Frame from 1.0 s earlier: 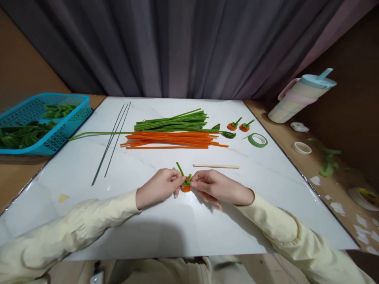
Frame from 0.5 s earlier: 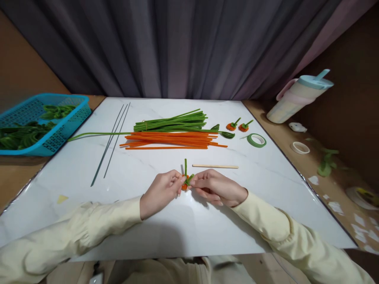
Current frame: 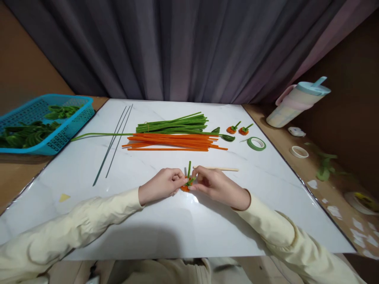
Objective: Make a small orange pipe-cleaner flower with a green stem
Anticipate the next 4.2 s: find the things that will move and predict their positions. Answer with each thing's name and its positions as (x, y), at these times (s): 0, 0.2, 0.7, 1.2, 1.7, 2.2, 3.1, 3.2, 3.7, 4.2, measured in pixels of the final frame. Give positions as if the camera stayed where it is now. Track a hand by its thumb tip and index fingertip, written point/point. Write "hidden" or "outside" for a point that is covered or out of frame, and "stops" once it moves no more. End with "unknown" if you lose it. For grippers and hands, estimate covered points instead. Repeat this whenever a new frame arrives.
left hand: (191, 179)/(185, 186) (188, 171)/(184, 178) (191, 185)/(191, 181) (194, 186)/(191, 178) (192, 177)/(190, 187) (194, 179)/(189, 185) (189, 182)/(188, 184) (190, 179)/(189, 182) (188, 175)/(191, 177) (187, 172)/(189, 174)
right hand: (191, 185)/(192, 184) (193, 180)/(194, 188) (193, 178)/(196, 186) (198, 182)/(200, 190) (201, 188)/(199, 189) (198, 192)/(200, 195) (196, 190)/(198, 199) (198, 190)/(197, 195) (204, 185)/(196, 186) (206, 192)/(196, 193)

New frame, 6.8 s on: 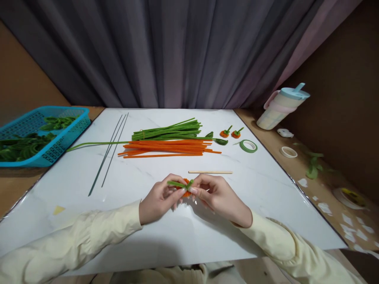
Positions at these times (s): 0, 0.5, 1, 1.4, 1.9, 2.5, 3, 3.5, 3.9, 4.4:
orange pipe-cleaner flower with green stem: (187, 188) (184, 187) (184, 194) (185, 193) (185, 193) (183, 188) (185, 200) (183, 202) (180, 202) (179, 200)
wooden stick: (210, 172) (210, 172) (210, 172) (210, 172) (204, 170) (247, 146) (228, 185) (219, 182) (216, 179) (216, 184)
left hand: (185, 191)/(185, 187) (184, 182)/(183, 179) (189, 190)/(187, 189) (188, 189)/(187, 186) (187, 189)/(191, 188) (184, 185)/(186, 183) (185, 196)/(189, 193) (182, 199)/(186, 196) (180, 197)/(188, 197) (179, 196)/(186, 194)
right hand: (188, 187)/(193, 195) (204, 170)/(204, 171) (190, 190)/(191, 197) (199, 182)/(196, 184) (210, 171)/(203, 169) (221, 154)/(222, 159) (204, 193)/(202, 197) (194, 195)/(197, 202) (192, 195)/(195, 202) (194, 197)/(184, 198)

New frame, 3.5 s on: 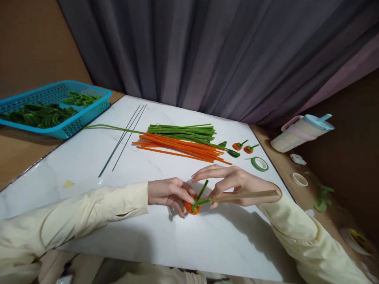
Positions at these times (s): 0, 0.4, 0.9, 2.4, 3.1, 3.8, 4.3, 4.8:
orange pipe-cleaner flower with green stem: (193, 206) (191, 205) (192, 203) (195, 188) (187, 173) (189, 183) (188, 178) (188, 182)
wooden stick: (243, 196) (238, 192) (241, 198) (245, 153) (223, 179) (227, 185) (243, 183) (296, 138)
left hand: (194, 202)/(197, 200) (192, 200)/(198, 201) (191, 199)/(197, 198) (198, 190)/(197, 184) (190, 178)/(193, 170) (196, 182)/(192, 178) (192, 176)/(192, 173) (189, 179)/(192, 176)
right hand: (212, 203)/(213, 210) (208, 201)/(209, 209) (211, 204)/(201, 202) (254, 172)/(246, 163) (225, 182)/(215, 182) (219, 187)/(207, 185) (232, 172)/(226, 159) (264, 158)/(254, 152)

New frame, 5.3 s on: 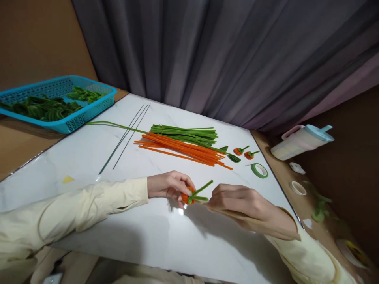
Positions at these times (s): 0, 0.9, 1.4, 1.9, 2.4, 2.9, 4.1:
orange pipe-cleaner flower with green stem: (189, 196) (186, 201) (190, 198) (192, 192) (191, 189) stops
wooden stick: (246, 219) (233, 221) (231, 239) (233, 230) (230, 220) (235, 220) (226, 225)
left hand: (190, 194)/(194, 192) (189, 197)/(192, 196) (194, 198)/(193, 194) (196, 192)/(192, 188) (197, 189)/(190, 184) stops
right hand: (222, 212)/(209, 215) (207, 205)/(203, 213) (206, 210)/(201, 217) (211, 203)/(199, 202) (209, 201)/(199, 199) (212, 199)/(201, 198) (206, 193)/(204, 198)

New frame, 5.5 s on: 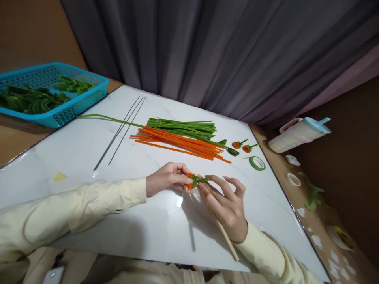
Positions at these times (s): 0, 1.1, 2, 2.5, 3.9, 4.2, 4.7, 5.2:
orange pipe-cleaner flower with green stem: (192, 181) (193, 178) (196, 193) (197, 191) (198, 184) (197, 187) (199, 191) (200, 200)
wooden stick: (219, 224) (226, 184) (224, 176) stops
left hand: (196, 181)/(190, 178) (194, 177)/(192, 174) (195, 191)/(196, 188) (198, 190)/(195, 185) (199, 189)/(200, 182) (198, 194)/(200, 188) (202, 190)/(202, 187) (203, 194)/(202, 198)
right hand: (204, 189)/(200, 195) (225, 175)/(220, 172) (203, 199)/(199, 197) (202, 188)/(203, 192) (210, 190)/(207, 190) (206, 190)/(204, 193) (217, 191)/(208, 198) (205, 209)/(208, 209)

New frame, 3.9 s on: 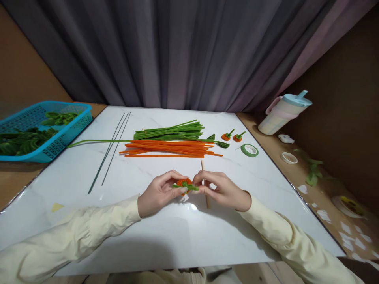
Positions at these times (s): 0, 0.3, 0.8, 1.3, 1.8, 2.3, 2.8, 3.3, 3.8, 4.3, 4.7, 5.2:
orange pipe-cleaner flower with green stem: (185, 185) (185, 188) (188, 192) (189, 200) (190, 190) (189, 193) (191, 197) (188, 188) (189, 192) (190, 190) (186, 182) (189, 185)
left hand: (186, 189)/(187, 183) (187, 195)/(189, 188) (190, 190)/(191, 187) (191, 194)/(191, 197) (186, 192)/(193, 186) (188, 193)/(186, 192) (190, 191)/(186, 193) (186, 183)/(186, 184) (187, 186)/(186, 191) (188, 184)/(188, 184) (182, 182)/(190, 175) (185, 191)/(193, 184)
right hand: (195, 188)/(195, 189) (194, 190)/(194, 192) (204, 188)/(196, 197) (196, 208)/(200, 207) (201, 181)/(200, 191) (199, 187)/(197, 196) (198, 185)/(195, 192) (204, 188)/(196, 187) (203, 196)/(192, 194) (203, 191)/(192, 189) (193, 182)/(195, 188) (190, 186)/(191, 192)

